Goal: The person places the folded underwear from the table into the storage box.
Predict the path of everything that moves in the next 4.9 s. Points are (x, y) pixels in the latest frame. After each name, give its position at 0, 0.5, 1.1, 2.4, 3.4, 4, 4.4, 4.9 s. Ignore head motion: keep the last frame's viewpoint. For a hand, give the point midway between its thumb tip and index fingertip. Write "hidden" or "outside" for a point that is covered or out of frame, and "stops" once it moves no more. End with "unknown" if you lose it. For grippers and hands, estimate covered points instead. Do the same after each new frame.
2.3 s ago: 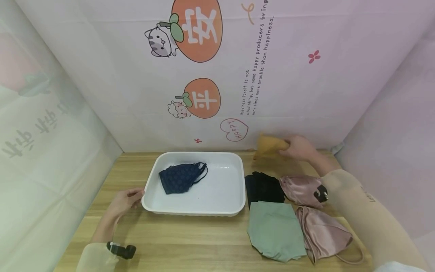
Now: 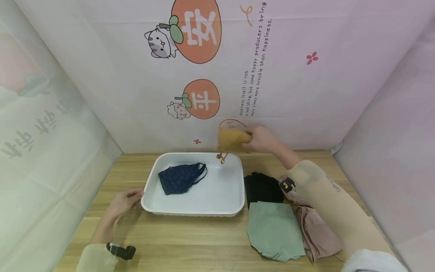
mustard yellow folded underwear: (232, 139) (223, 143) (216, 149) (206, 162) (204, 174) stops
right hand: (247, 144) (237, 146) (230, 151) (220, 163) (213, 167) (217, 164) (221, 162) (227, 159)

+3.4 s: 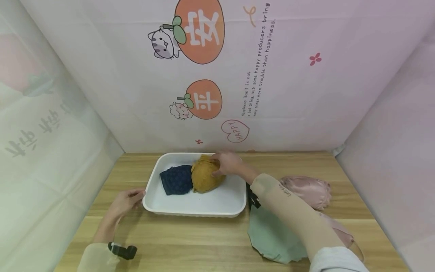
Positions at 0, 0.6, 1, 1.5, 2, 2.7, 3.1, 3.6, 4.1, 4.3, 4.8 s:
right hand: (214, 167) (219, 164) (222, 162) (229, 159) (236, 159) (245, 157) (252, 157) (258, 158) (265, 161) (269, 162) (273, 167)

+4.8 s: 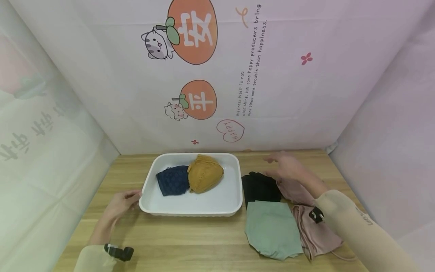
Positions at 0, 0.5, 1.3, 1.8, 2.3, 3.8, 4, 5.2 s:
black folded underwear: (261, 187) (261, 187) (261, 187) (259, 186) (258, 187) (261, 179) (262, 177) (258, 163)
right hand: (268, 165) (268, 173) (268, 183) (270, 188) (270, 190) (274, 178) (275, 174) (271, 161)

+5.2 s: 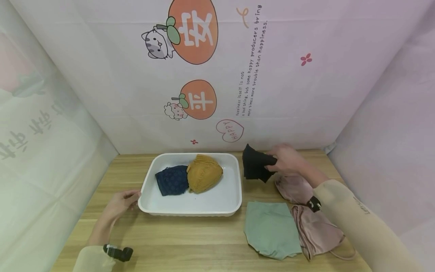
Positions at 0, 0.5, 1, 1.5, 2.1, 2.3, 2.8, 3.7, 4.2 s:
black folded underwear: (258, 163) (246, 160) (233, 157) (223, 159) (218, 167) (218, 169) (217, 172) stops
right hand: (270, 161) (260, 158) (247, 155) (235, 157) (230, 163) (230, 164) (228, 167) (230, 165) (232, 164)

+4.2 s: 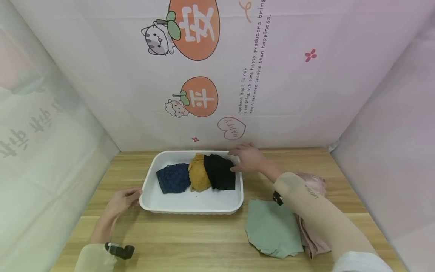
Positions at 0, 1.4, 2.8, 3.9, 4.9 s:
right hand: (234, 162) (255, 159) (282, 160) (299, 164) (307, 171)

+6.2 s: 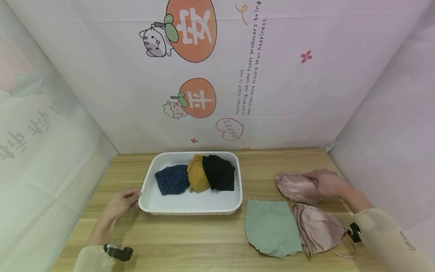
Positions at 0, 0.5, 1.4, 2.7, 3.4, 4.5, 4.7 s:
pink satin folded underwear: (298, 188) (298, 187) (297, 183) (280, 165) (266, 159) (239, 157) (235, 157)
right hand: (307, 183) (307, 185) (311, 185) (297, 170) (283, 163) (256, 157) (250, 158)

